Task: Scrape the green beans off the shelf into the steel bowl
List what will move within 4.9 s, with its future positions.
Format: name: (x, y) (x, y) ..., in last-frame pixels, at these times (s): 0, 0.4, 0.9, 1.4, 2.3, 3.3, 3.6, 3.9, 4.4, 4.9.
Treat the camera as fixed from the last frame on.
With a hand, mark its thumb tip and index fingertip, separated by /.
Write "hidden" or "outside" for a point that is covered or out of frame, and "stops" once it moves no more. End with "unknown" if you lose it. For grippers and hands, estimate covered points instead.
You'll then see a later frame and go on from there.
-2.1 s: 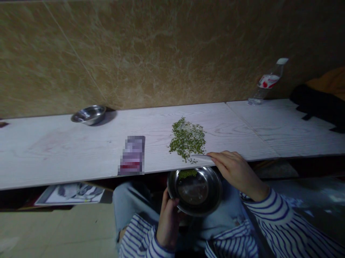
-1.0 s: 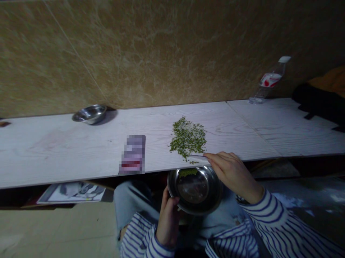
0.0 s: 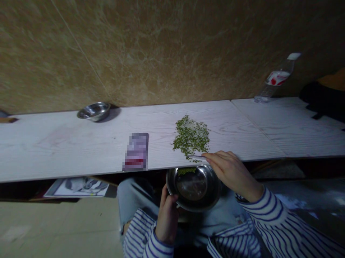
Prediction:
metal tweezers: (200, 157) (195, 157) (190, 156) (194, 161) (199, 141) (194, 152) (198, 156) (198, 151) (195, 154) (194, 156)
left hand: (176, 193)/(172, 178) (176, 193)/(171, 177) (175, 193)/(170, 178) (169, 194)/(165, 179) (172, 188)/(171, 176) (175, 186)/(173, 174) (173, 188)/(171, 175) stops
right hand: (208, 161)/(201, 156) (207, 162)/(200, 157) (200, 162)/(194, 157) (206, 167)/(198, 161) (206, 147)/(201, 142) (202, 156)/(195, 151) (209, 160)/(202, 156) (208, 156)/(202, 151) (205, 158)/(199, 154) (204, 161)/(198, 157)

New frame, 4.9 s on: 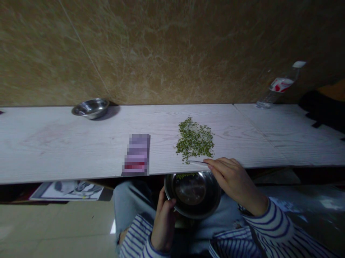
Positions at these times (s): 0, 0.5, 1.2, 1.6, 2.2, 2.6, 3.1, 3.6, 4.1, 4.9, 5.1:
large steel bowl: (192, 193) (192, 193) (192, 194) (191, 194) (190, 194) (189, 194) (187, 194) (186, 194) (186, 194) (188, 195) (184, 193)
metal tweezers: (199, 162) (199, 161) (196, 161) (198, 158) (195, 156) (194, 157) (191, 157) (189, 153) (185, 166) (186, 169) (184, 165)
left hand: (173, 196)/(170, 180) (174, 197)/(170, 181) (172, 197)/(169, 182) (172, 198)/(170, 182) (170, 196)/(166, 180) (171, 197)/(166, 180) (168, 197)/(164, 180) (167, 198)/(163, 181) (166, 200)/(162, 181) (169, 201)/(165, 183) (166, 199)/(162, 183)
right hand: (211, 168)/(203, 163) (210, 167)/(202, 161) (208, 167)/(201, 162) (208, 163)/(201, 157) (206, 163)/(199, 157) (205, 162)/(197, 156) (202, 162)/(194, 158) (198, 157)/(192, 152) (199, 166)/(191, 164) (199, 174)/(191, 169) (195, 170)/(188, 164)

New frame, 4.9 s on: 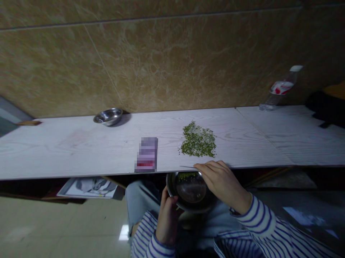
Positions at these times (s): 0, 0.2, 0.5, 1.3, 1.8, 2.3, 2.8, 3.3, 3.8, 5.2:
large steel bowl: (192, 191) (189, 190) (189, 188) (197, 187) (203, 189) (209, 186) (215, 185) (218, 188) stops
metal tweezers: (189, 167) (187, 163) (192, 155) (210, 142) (213, 157) (208, 141) (213, 145) (220, 150) (229, 151) (231, 164)
left hand: (175, 196)/(172, 181) (173, 194)/(169, 181) (175, 191)/(169, 178) (182, 188)/(175, 176) (186, 190)/(181, 179) (192, 184)/(188, 174) (199, 185)/(193, 174) (202, 190)/(195, 178) (205, 187)/(200, 176) (204, 188)/(200, 176)
right hand: (201, 171)/(194, 167) (198, 168)/(192, 163) (203, 160)/(197, 156) (220, 148)/(215, 144) (224, 158)/(216, 157) (215, 144)/(209, 142) (223, 149)/(216, 147) (231, 154)/(224, 151) (241, 157)/(234, 153) (246, 172)/(237, 166)

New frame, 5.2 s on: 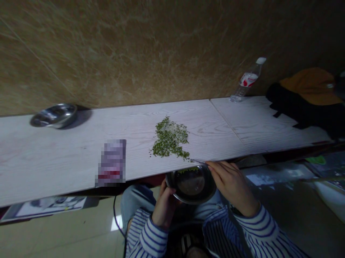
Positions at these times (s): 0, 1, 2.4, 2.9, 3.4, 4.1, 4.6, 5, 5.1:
large steel bowl: (191, 184) (190, 183) (187, 185) (186, 186) (186, 187) (184, 190) (180, 196) (181, 193) (180, 191)
metal tweezers: (201, 162) (201, 158) (194, 157) (190, 159) (189, 162) (186, 164) (188, 165) (197, 160) (197, 158)
left hand: (176, 188)/(173, 175) (175, 188)/(173, 176) (171, 190)/(169, 177) (170, 190)/(168, 176) (170, 192)/(168, 178) (167, 195)/(166, 181) (164, 209)/(161, 191) (165, 203)/(162, 190) (166, 201)/(163, 188)
right hand: (212, 169)/(205, 164) (211, 166)/(205, 160) (203, 163)/(196, 159) (201, 164)/(195, 161) (200, 166)/(194, 162) (197, 171)/(189, 165) (199, 172)/(193, 167) (208, 167)/(201, 162) (208, 165)/(202, 160)

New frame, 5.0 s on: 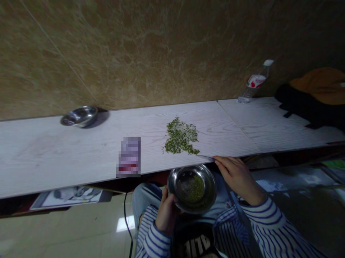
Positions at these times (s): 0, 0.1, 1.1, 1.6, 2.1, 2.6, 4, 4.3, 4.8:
metal tweezers: (208, 157) (208, 155) (201, 152) (212, 158) (209, 159) (207, 157) (207, 162) (205, 160) (203, 159)
left hand: (178, 197)/(174, 185) (178, 194)/(175, 184) (178, 188)/(176, 177) (179, 189)/(177, 178) stops
right hand: (218, 163)/(212, 159) (219, 161)/(212, 157) (212, 159)/(206, 155) (222, 164)/(216, 160) (221, 166)/(215, 161) (218, 164)/(212, 161) (218, 169)/(211, 164) (216, 167)/(209, 162) (214, 166)/(207, 161)

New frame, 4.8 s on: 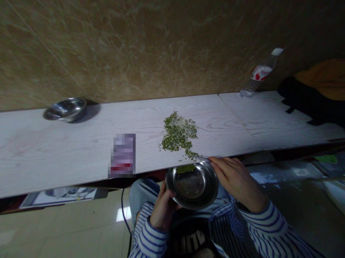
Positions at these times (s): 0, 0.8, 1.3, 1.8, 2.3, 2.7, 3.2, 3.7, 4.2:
metal tweezers: (203, 158) (200, 157) (197, 159) (187, 158) (192, 159) (193, 149) (193, 138) (193, 142) (193, 145)
right hand: (214, 166)/(207, 160) (210, 165)/(205, 159) (207, 165)/(201, 160) (198, 165)/(191, 160) (203, 166)/(196, 160) (203, 153)/(197, 149) (202, 141)/(197, 138) (203, 147)/(197, 144) (204, 152)/(197, 148)

